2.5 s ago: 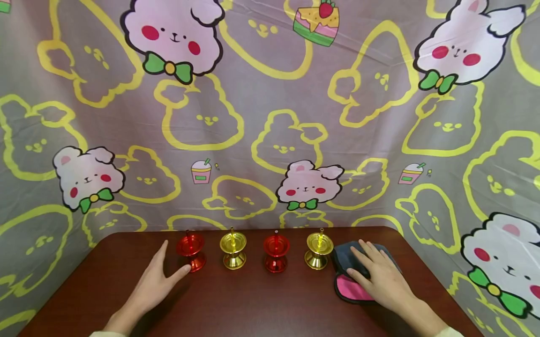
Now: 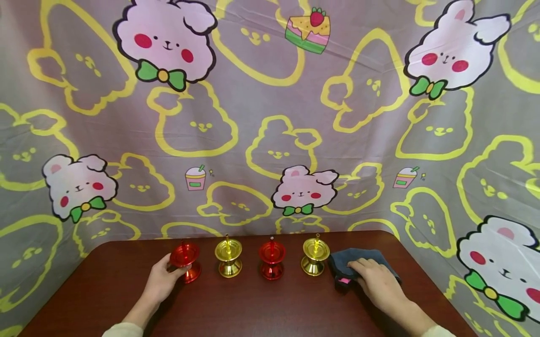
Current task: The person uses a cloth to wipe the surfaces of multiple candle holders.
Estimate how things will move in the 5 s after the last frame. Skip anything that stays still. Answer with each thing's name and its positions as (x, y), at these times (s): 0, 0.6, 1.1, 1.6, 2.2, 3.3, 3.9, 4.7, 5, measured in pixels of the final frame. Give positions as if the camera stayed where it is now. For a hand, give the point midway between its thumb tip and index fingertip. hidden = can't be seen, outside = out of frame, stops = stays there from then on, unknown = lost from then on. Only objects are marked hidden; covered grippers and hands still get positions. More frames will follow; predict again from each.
red metallic candle holder: (186, 261) (191, 272) (217, 287) (257, 304) (268, 306) (270, 310) (267, 299) (262, 303) (265, 308)
dark gray and pink cloth: (361, 268) (363, 271) (350, 282) (316, 291) (301, 307) (295, 311) (288, 309) (288, 307) (292, 311)
left hand: (187, 260) (194, 270) (221, 285) (260, 301) (273, 302) (278, 310) (275, 302) (261, 298) (266, 312)
right hand: (351, 274) (363, 265) (350, 268) (320, 272) (296, 285) (292, 310) (283, 305) (285, 296) (284, 303)

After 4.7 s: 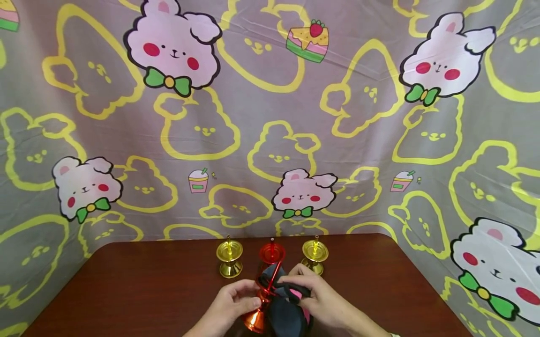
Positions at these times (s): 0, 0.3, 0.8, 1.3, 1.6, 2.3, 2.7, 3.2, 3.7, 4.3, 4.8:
left hand: (261, 296) (266, 309) (271, 306) (272, 301) (267, 297) (268, 300) (268, 301) (267, 301) (267, 296) (271, 305) (269, 302)

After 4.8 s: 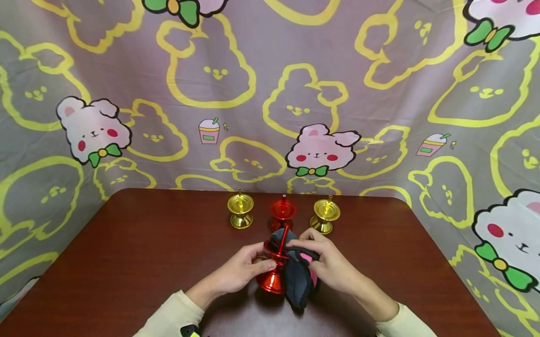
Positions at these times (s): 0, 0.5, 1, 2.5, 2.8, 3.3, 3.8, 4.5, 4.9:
red metallic candle holder: (276, 262) (276, 259) (275, 253) (281, 257) (280, 255) (279, 250) (280, 241) stops
dark gray and pink cloth: (299, 269) (297, 268) (295, 266) (300, 267) (299, 265) (299, 261) (302, 251) (296, 263) (296, 261)
left hand: (279, 261) (281, 258) (279, 258) (281, 259) (281, 256) (280, 253) (278, 243) (281, 245) (284, 245)
right hand: (299, 256) (296, 254) (291, 253) (301, 249) (298, 249) (295, 244) (302, 234) (292, 251) (291, 251)

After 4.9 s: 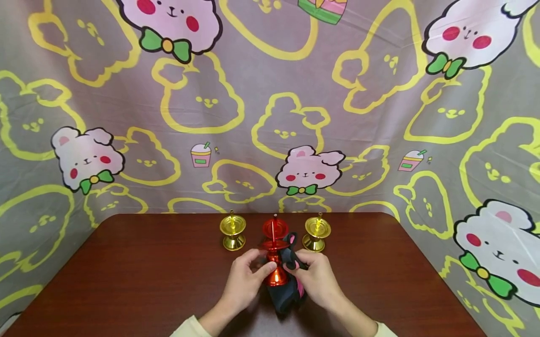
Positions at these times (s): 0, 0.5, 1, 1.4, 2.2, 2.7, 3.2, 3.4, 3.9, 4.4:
right hand: (282, 267) (280, 266) (288, 258) (285, 263) (283, 266) (282, 265) (288, 261) (286, 263) stops

